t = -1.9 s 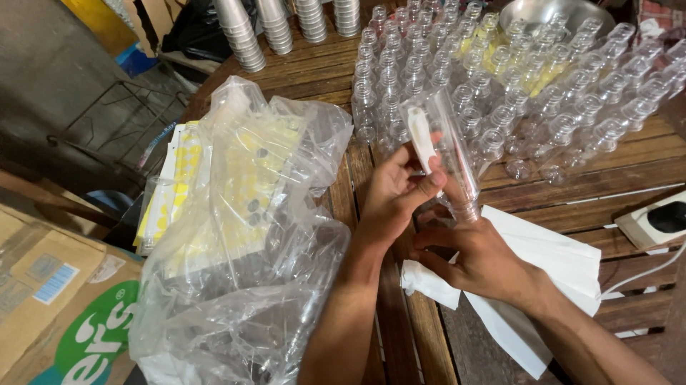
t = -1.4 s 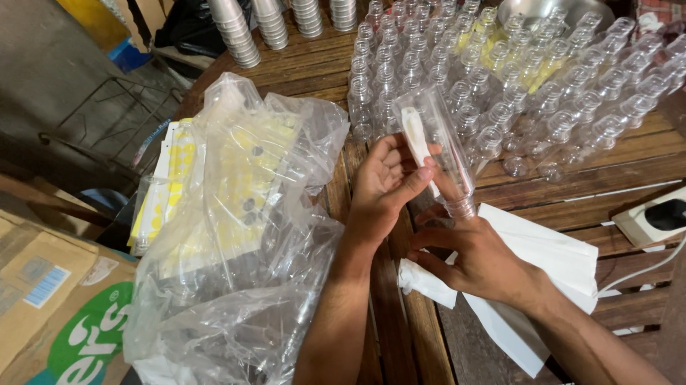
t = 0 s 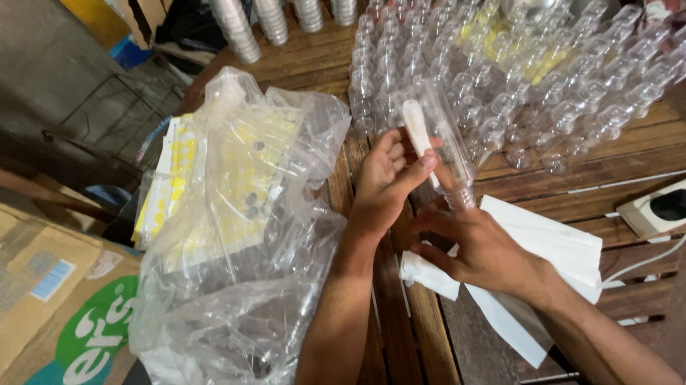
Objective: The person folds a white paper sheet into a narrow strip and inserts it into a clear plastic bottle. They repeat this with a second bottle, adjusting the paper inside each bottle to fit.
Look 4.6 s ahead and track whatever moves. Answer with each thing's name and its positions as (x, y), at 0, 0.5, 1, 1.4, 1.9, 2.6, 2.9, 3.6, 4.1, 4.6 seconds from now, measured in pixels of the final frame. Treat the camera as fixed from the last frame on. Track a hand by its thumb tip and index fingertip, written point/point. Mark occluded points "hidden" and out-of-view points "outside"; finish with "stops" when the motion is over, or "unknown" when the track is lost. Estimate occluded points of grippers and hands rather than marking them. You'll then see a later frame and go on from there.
clear plastic bottle: (437, 143) (437, 144) (437, 146) (440, 144) (438, 140) (439, 145) (426, 150) (458, 137) (433, 130) (425, 130)
folded white paper strip: (418, 133) (415, 131) (414, 133) (417, 131) (415, 127) (415, 132) (404, 139) (436, 129) (425, 141) (421, 139)
left hand: (436, 165)/(426, 137) (434, 164)/(440, 125) (433, 164)/(434, 125) (432, 164)/(431, 129) (432, 163)/(431, 138) (439, 170)/(420, 134) (437, 165)/(416, 142) (441, 164)/(444, 135) (429, 166)/(429, 123) (428, 161)/(430, 122)
right hand: (418, 250)/(410, 235) (410, 248)/(407, 236) (412, 249)/(410, 235) (414, 247)/(409, 231) (417, 246)/(413, 233) (415, 250)/(407, 231) (412, 254)/(407, 237) (425, 249)/(428, 235) (436, 269)/(437, 255) (435, 266)/(433, 250)

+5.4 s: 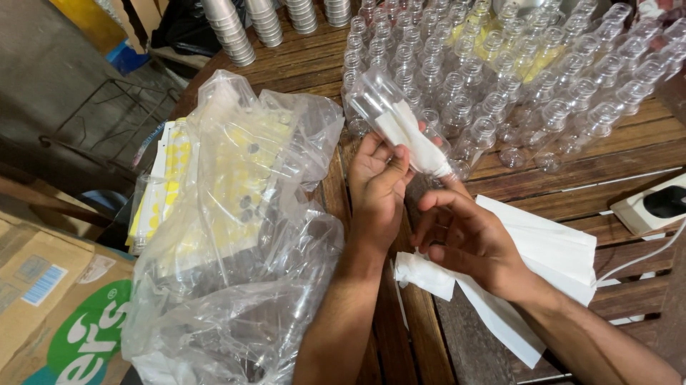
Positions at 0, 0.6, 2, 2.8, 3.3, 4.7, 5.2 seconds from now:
clear plastic bottle: (400, 123) (391, 120) (413, 123) (430, 145) (446, 138) (445, 139) (452, 135)
folded white paper strip: (414, 139) (416, 145) (422, 135) (420, 147) (431, 140) (431, 137) (436, 133)
left hand: (407, 143)/(402, 122) (388, 143)/(382, 117) (428, 157)/(400, 131) (437, 168)/(419, 132) (442, 167)/(447, 133) (469, 183)/(450, 135) (448, 172)/(449, 131)
right hand: (432, 256)/(425, 216) (455, 253)/(443, 220) (422, 236)/(417, 207) (428, 258)/(427, 222) (430, 256)/(418, 214) (420, 250)/(418, 216) (424, 251)/(411, 220)

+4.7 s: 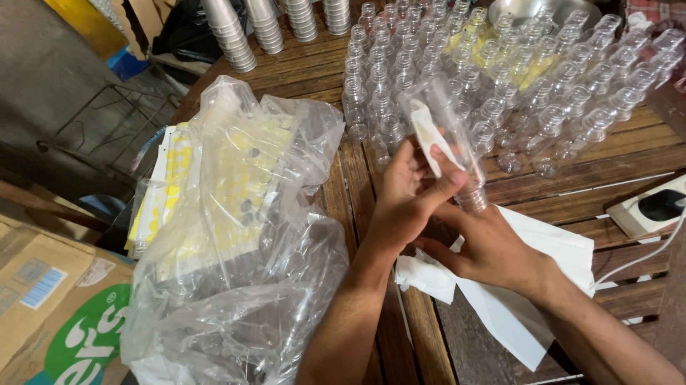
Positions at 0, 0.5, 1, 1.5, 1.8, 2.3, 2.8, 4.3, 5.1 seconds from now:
folded white paper strip: (431, 138) (436, 134) (436, 140) (422, 151) (425, 140) (433, 135) (424, 137) (430, 133) (432, 134)
left hand: (468, 180)/(448, 136) (448, 171)/(448, 132) (464, 197)/(456, 138) (460, 187)/(456, 141) (455, 185)/(440, 134) (463, 190)/(452, 137) (453, 189)/(434, 139) (457, 189)/(446, 141) (453, 187)/(440, 140)

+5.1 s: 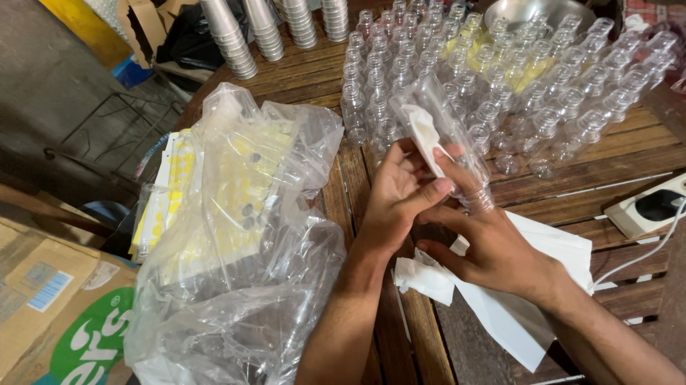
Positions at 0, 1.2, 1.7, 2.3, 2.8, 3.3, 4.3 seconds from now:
clear plastic bottle: (443, 140) (462, 134) (465, 132) (458, 133) (455, 138) (461, 134) (454, 144)
folded white paper strip: (427, 137) (443, 136) (448, 130) (441, 132) (436, 133) (446, 129) (436, 137)
left hand: (447, 188)/(434, 142) (454, 196)/(453, 150) (452, 191)/(462, 153) (451, 177)/(422, 136) (452, 181)/(440, 137) (466, 199)/(454, 144) (459, 199)/(453, 146)
right hand: (423, 248)/(410, 224) (423, 247)/(412, 220) (424, 245)/(411, 222) (429, 236)/(417, 216) (432, 239)/(418, 212) (433, 237)/(421, 202) (426, 244)/(422, 231)

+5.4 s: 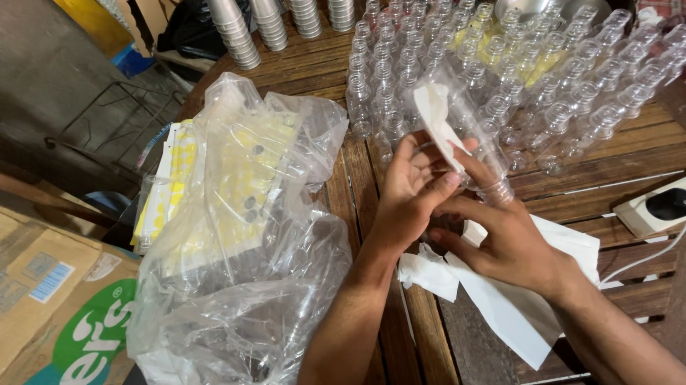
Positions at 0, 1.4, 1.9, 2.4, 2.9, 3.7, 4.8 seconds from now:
clear plastic bottle: (461, 130) (461, 128) (442, 137) (442, 142) (445, 145) (447, 145) (411, 124)
folded white paper strip: (438, 123) (440, 119) (422, 127) (421, 128) (425, 129) (427, 127) (415, 140)
left hand: (460, 180)/(450, 133) (459, 185)/(443, 139) (446, 180)/(442, 136) (442, 181)/(444, 138) (450, 182)/(445, 136) (457, 187)/(450, 133) (414, 153)/(414, 120)
right hand: (436, 237)/(429, 212) (433, 237)/(425, 212) (431, 244)/(419, 230) (428, 247)/(420, 227) (428, 248)/(417, 224) (428, 249)/(415, 223) (453, 279)/(433, 242)

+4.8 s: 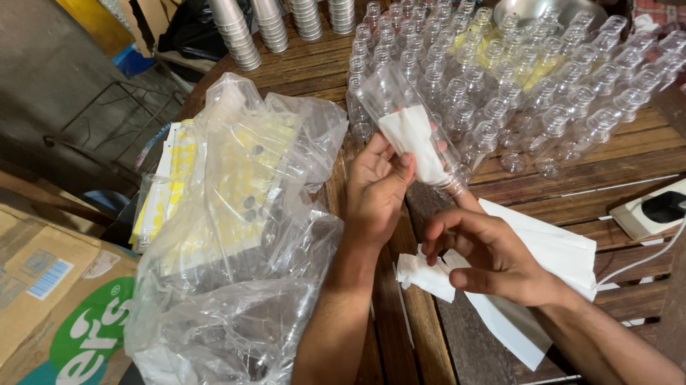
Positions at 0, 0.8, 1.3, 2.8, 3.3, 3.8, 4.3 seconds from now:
clear plastic bottle: (412, 126) (406, 126) (442, 140) (458, 145) (447, 159) (448, 137) (474, 141)
folded white paper strip: (415, 142) (431, 144) (431, 139) (442, 148) (435, 155) (436, 137) (462, 123)
left hand: (415, 155)/(415, 122) (407, 152)/(402, 121) (442, 165)/(439, 123) (444, 188)/(437, 140) (445, 198)/(450, 142) (449, 179)/(446, 143) (472, 197)/(462, 152)
right hand: (452, 280)/(432, 243) (430, 241)/(434, 223) (428, 241)/(416, 218) (444, 276)/(438, 247) (467, 311)/(450, 292) (431, 276)/(424, 230) (425, 258)/(418, 211)

